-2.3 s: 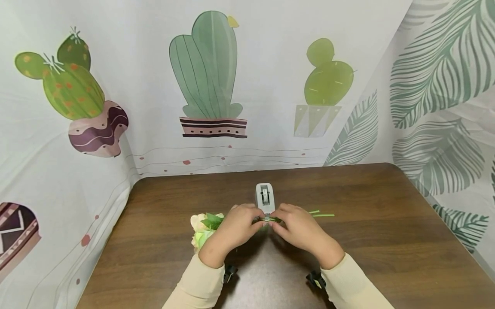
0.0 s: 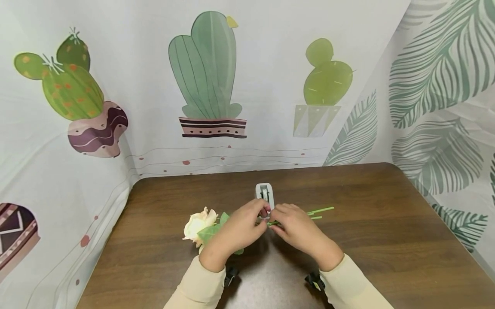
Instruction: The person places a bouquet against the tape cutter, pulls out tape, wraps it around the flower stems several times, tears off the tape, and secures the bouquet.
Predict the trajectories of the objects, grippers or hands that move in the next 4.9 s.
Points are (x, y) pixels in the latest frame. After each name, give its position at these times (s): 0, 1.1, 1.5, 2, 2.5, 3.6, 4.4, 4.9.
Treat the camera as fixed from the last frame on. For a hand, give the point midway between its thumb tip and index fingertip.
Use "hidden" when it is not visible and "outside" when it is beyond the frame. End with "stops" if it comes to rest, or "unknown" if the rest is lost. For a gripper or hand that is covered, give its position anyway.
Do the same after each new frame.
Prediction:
left hand: (261, 215) (257, 220) (259, 220) (259, 224) (259, 229) (261, 234) stops
right hand: (265, 226) (267, 222) (266, 222) (265, 225) (266, 227) (269, 232) (267, 228) (265, 214)

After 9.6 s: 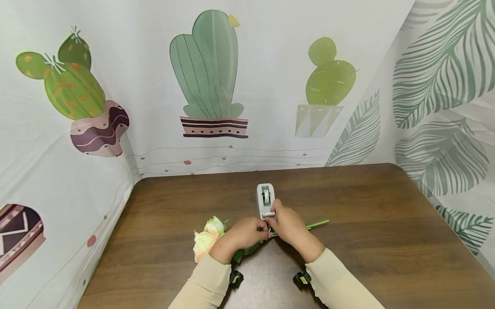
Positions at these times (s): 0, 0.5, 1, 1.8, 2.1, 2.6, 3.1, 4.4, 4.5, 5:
bouquet of pale roses: (216, 233) (216, 233) (216, 233) (215, 234) (214, 233) (212, 232) (209, 230) (209, 212) (210, 205) (227, 188)
left hand: (262, 236) (262, 236) (262, 237) (262, 238) (261, 238) (261, 235) (259, 230) (253, 206) (251, 199) (237, 186)

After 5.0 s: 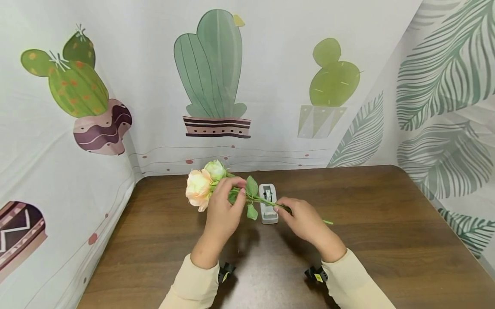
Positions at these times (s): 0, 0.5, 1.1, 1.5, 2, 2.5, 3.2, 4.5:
bouquet of pale roses: (229, 188) (239, 171) (242, 160) (235, 162) (230, 164) (230, 162) (234, 160) (232, 167)
left hand: (240, 186) (233, 186) (251, 196) (258, 192) stops
right hand: (269, 209) (272, 200) (273, 195) (268, 198) (264, 200) stops

